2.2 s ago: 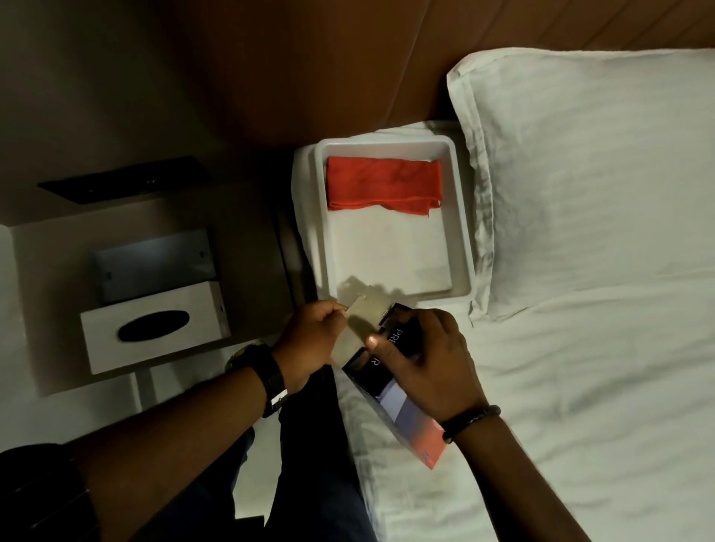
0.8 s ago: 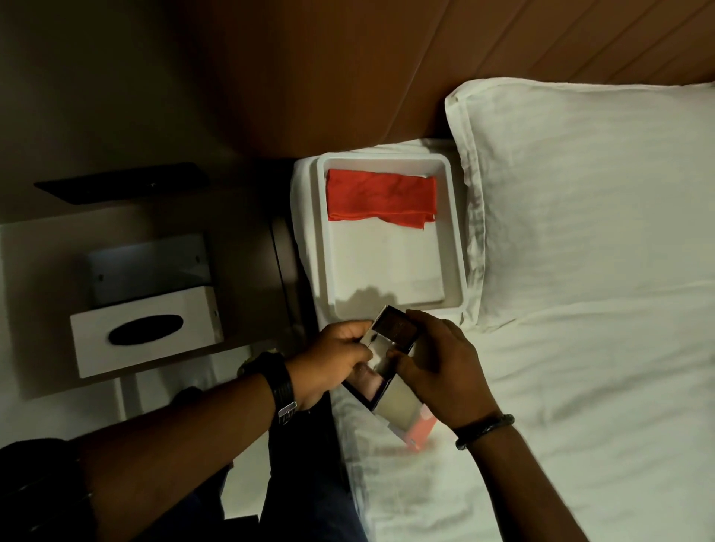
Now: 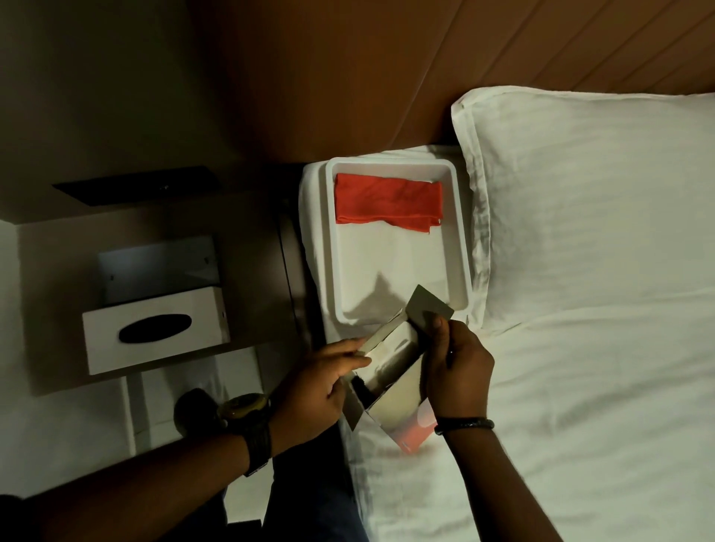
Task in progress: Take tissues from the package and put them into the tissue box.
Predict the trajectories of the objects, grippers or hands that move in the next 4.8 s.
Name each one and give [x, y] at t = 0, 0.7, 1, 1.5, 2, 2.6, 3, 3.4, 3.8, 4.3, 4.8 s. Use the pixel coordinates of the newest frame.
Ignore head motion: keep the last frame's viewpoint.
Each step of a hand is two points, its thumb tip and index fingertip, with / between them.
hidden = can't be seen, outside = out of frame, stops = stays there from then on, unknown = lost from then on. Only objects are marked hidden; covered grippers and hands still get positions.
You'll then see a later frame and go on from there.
blue and red Premier tissue carton: [397, 378] [395, 387] [393, 389] [391, 391] [385, 393] [380, 385] [389, 367] [380, 363] [388, 349] [411, 354] [407, 360]
stack of white tissues: [388, 355] [396, 348] [393, 351] [375, 359] [353, 348] [329, 347] [311, 318] [268, 294] [250, 277] [233, 264] [235, 278]
left hand: [334, 376]/[368, 354] [384, 354]/[373, 357] [374, 358]/[363, 358] [385, 359]/[370, 333] [346, 330]/[347, 315] [320, 328]/[331, 308] [271, 296]/[284, 279] [215, 282]/[223, 261] [191, 266]/[197, 247] [168, 259]/[175, 241] [174, 270]/[180, 251]
right hand: [442, 317]/[431, 336] [444, 327]/[432, 327] [440, 327]/[427, 325] [437, 328]/[423, 328] [425, 323]/[412, 338] [329, 443]/[390, 343] [339, 395]/[423, 307] [325, 365]/[379, 305] [313, 368]/[363, 301] [333, 359]/[348, 302] [364, 413]/[372, 339]

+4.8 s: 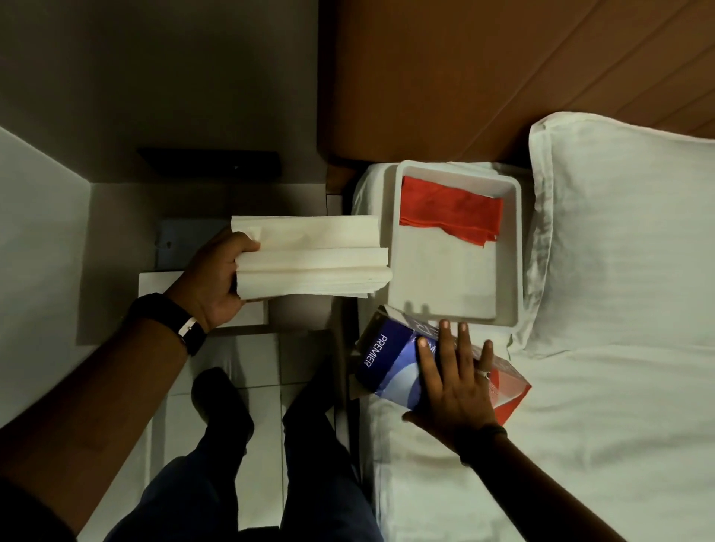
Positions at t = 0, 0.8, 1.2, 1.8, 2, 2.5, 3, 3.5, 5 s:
blue and red Premier tissue carton: [441, 371] [448, 274] [459, 292] [471, 274] [464, 278] [477, 281] [477, 281] hidden hidden
stack of white tissues: [311, 257] [301, 189] [271, 176] [260, 171] [251, 163] [214, 174] [158, 186] [173, 212] [201, 234]
left hand: [258, 241]/[266, 223] [242, 180]/[255, 168] [211, 171]/[226, 156] [200, 166]/[214, 148] [191, 158]/[205, 141] [154, 170]/[168, 154] [105, 175]/[124, 166] [135, 210]/[153, 201] [181, 247]/[171, 213]
right hand: [405, 412]/[423, 340] [452, 310]/[435, 226] [464, 322]/[428, 245] [397, 291]/[424, 238] [395, 302]/[420, 247] [323, 146]/[305, 174] [272, 169]/[218, 179] [263, 182]/[222, 197] [230, 244]/[237, 228]

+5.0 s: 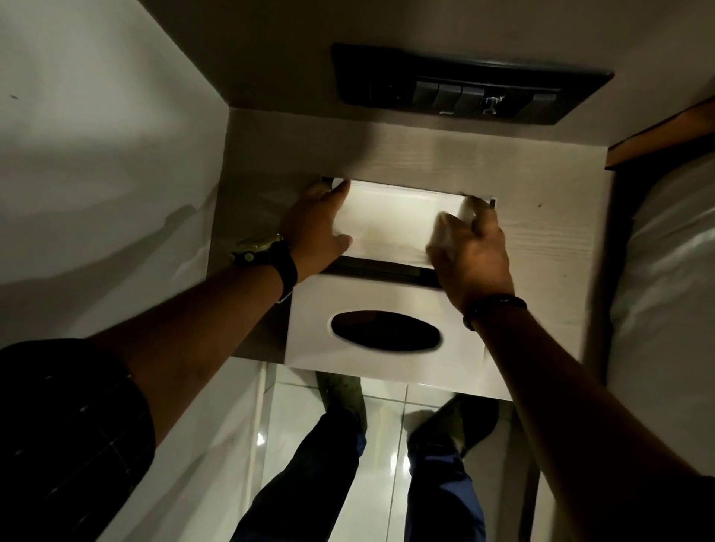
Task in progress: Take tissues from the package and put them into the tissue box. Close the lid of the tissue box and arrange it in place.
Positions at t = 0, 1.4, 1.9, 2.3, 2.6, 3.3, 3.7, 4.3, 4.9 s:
stack of white tissues: [400, 224] [397, 239] stops
white tissue box lid with oval slot: [387, 331] [410, 284] [404, 228] [401, 226] [402, 223] [401, 217] [401, 217] [402, 225] [401, 229]
left hand: [352, 235]/[345, 174] [316, 269]/[308, 261] [329, 213]/[320, 219] [320, 198]/[307, 210] [321, 195]/[311, 206] [322, 191]/[311, 200] [322, 194]/[321, 210] [319, 202]/[315, 214] [324, 207]/[300, 192]
right hand: [433, 243]/[443, 215] [494, 295]/[504, 315] [469, 235]/[486, 250] [479, 226]/[487, 248] [486, 220]/[492, 241] [482, 216]/[495, 235] [484, 216]/[494, 237] [495, 235]/[497, 246] [477, 239]/[515, 220]

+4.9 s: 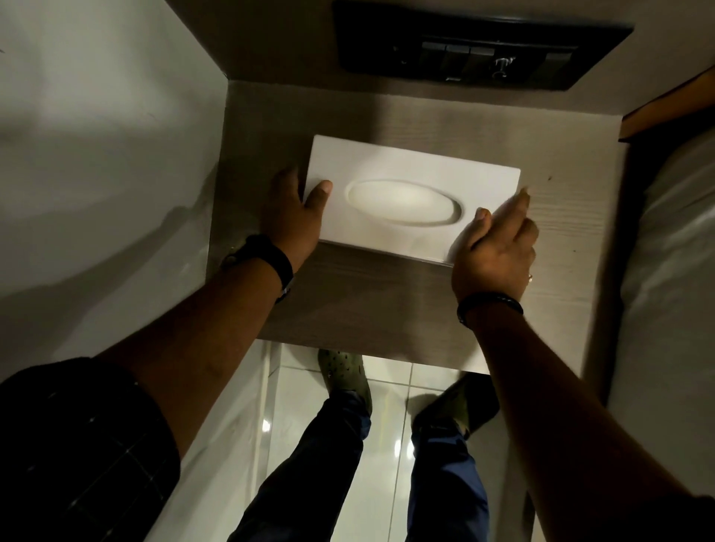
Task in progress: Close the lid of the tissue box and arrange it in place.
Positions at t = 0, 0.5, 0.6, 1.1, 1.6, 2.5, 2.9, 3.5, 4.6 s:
left hand: [327, 181]/[303, 166] [382, 241]/[335, 150] [384, 242]/[331, 151] [386, 268]/[330, 159] [382, 269]/[331, 156] [382, 268]/[334, 158] [378, 268]/[335, 160] [378, 266]/[335, 160] [370, 263]/[334, 161]
right hand: [486, 211]/[525, 191] [470, 211]/[500, 170] [468, 205]/[498, 162] [413, 200]/[421, 179] [406, 190]/[418, 206] [393, 187]/[393, 160] [400, 207]/[406, 197] [394, 191]/[384, 148] [438, 228]/[407, 197]

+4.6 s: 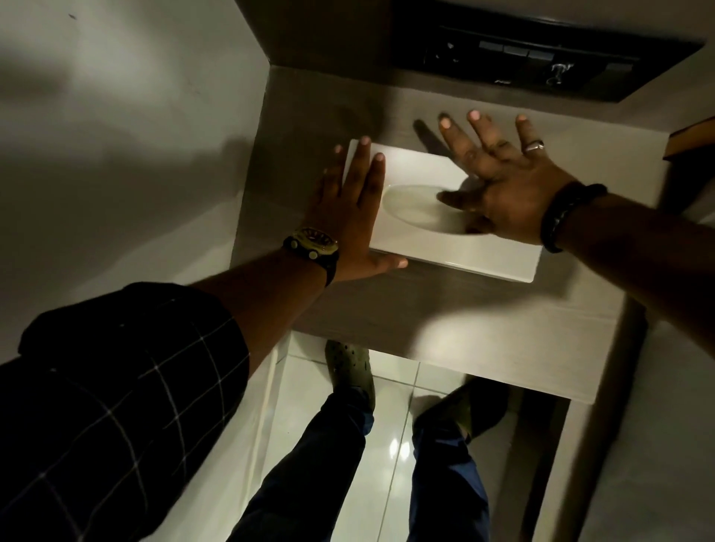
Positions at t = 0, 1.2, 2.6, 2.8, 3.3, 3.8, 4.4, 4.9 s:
right hand: [471, 232]/[442, 198] [436, 216]/[427, 184] [454, 218]/[458, 210] [441, 190]/[446, 165] [464, 202]/[468, 200] [458, 225]/[463, 214] [429, 203]/[436, 205] [433, 210]/[425, 177]

